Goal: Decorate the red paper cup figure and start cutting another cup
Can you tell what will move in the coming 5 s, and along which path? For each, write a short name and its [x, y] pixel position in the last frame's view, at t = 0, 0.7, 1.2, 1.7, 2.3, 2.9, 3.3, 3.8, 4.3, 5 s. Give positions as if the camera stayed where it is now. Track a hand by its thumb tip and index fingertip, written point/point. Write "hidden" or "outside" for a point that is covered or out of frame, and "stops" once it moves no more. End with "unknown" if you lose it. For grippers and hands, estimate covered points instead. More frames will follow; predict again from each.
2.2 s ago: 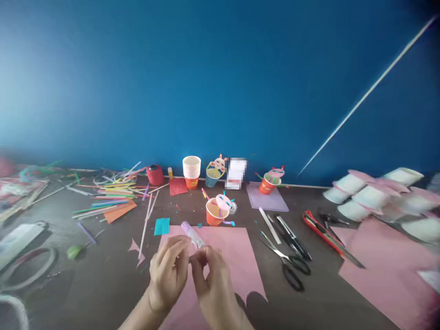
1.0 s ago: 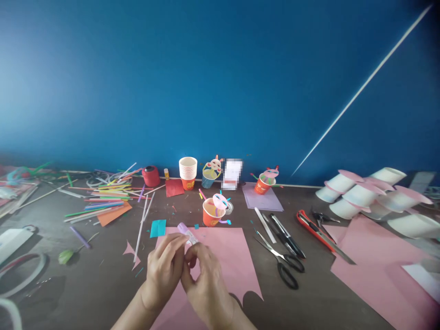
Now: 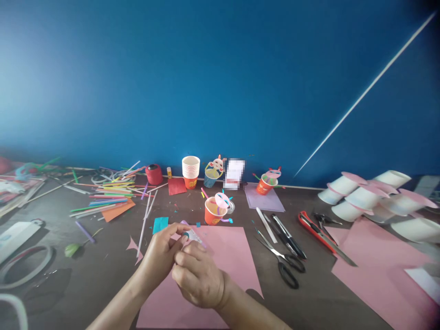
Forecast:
thin roll of tape: hidden hidden [160, 234] [157, 233] [175, 241] [185, 234] [179, 227] [182, 232] [175, 224] [167, 215]
left hand: [187, 235]/[191, 229] [172, 222]/[180, 213] [179, 240]/[189, 230] [174, 239]/[188, 229] [173, 229]/[178, 233] [187, 237]/[184, 247] [184, 238]/[186, 242] [183, 240]/[189, 237] [181, 238]/[188, 235] [175, 231]/[178, 231]
right hand: [181, 273]/[173, 280] [180, 242]/[181, 239] [181, 247]/[182, 242] [175, 246]/[175, 237] [193, 239]/[190, 228] [194, 240]/[188, 234] [195, 237]/[192, 234] [195, 239]/[190, 238] [193, 238]/[190, 242] [184, 230]/[190, 235]

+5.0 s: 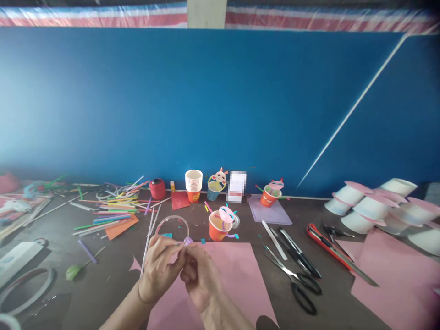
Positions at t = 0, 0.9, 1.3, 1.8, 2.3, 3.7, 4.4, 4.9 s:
thin roll of tape: [172, 232] [157, 221] stops
small blue paper cutout: hidden hidden [206, 234] [209, 241] [207, 245] [202, 240] stops
left hand: [180, 249]/[183, 248] [188, 233]/[189, 228] [206, 237]/[201, 221] [210, 243]/[206, 228] [206, 248]/[205, 230] [201, 242]/[204, 247] stops
right hand: [190, 247]/[195, 253] [210, 244]/[214, 249] [217, 240]/[217, 243] [215, 245]/[208, 233] [211, 244]/[208, 233] [204, 243]/[204, 246] [205, 243]/[202, 246] [205, 247]/[200, 245]

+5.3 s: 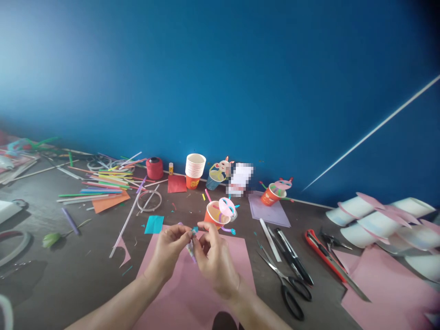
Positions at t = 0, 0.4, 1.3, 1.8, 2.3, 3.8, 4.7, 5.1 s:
right hand: [195, 239]/[197, 227] [199, 234]/[200, 237] [198, 237]/[201, 241] [197, 236]/[200, 237] [196, 237]/[199, 242] stops

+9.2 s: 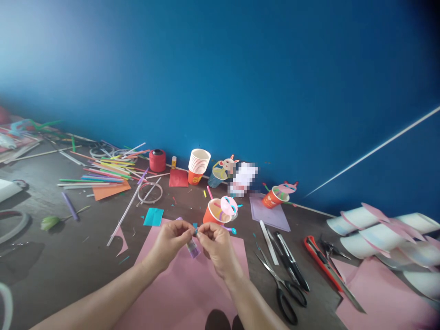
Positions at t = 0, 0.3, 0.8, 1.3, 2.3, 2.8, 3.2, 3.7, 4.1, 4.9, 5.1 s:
small blue paper cutout: [195, 232] [196, 231] [195, 232] [196, 231] [196, 230] [196, 230] [196, 231] [196, 232] [195, 232] [202, 225] [200, 225]
left hand: [195, 230]/[196, 235] [195, 228]/[196, 235] [194, 229]/[195, 237] [195, 230]/[195, 235] [194, 233]/[197, 233] [194, 232]/[199, 229] [194, 233]/[195, 232] [193, 234]/[195, 235] [193, 232]/[195, 235] [181, 211]/[177, 200] [196, 227]/[197, 225]
right hand: [198, 233]/[199, 236] [199, 231]/[202, 234] [198, 233]/[198, 236] [200, 234]/[199, 233] [199, 233]/[198, 237] [199, 232]/[197, 237] [199, 232]/[197, 236] [197, 234]/[196, 239] [198, 234]/[196, 239] [204, 226]/[208, 233] [205, 224]/[206, 231]

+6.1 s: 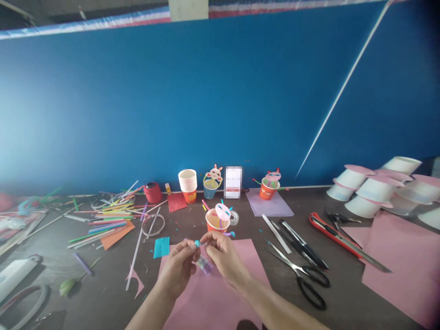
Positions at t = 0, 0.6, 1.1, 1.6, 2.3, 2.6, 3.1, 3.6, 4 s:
red paper cup figure with pink face: [217, 222] [217, 222] [217, 222] [215, 225] [212, 231] [212, 232] [213, 234] [212, 237] [207, 224]
small blue paper cutout: [197, 243] [198, 253] [217, 228] [226, 203] [199, 203] [199, 204] [200, 206] [200, 206] [186, 204]
left hand: [196, 244]/[195, 249] [198, 250]/[201, 253] [197, 210]/[196, 206] unknown
right hand: [205, 246]/[202, 243] [200, 250]/[200, 251] [219, 227]/[221, 232] [226, 202]/[227, 205] [200, 203]/[201, 206] [201, 203]/[202, 206] [205, 204]/[205, 206] [203, 202]/[206, 196] [216, 245]/[220, 245]

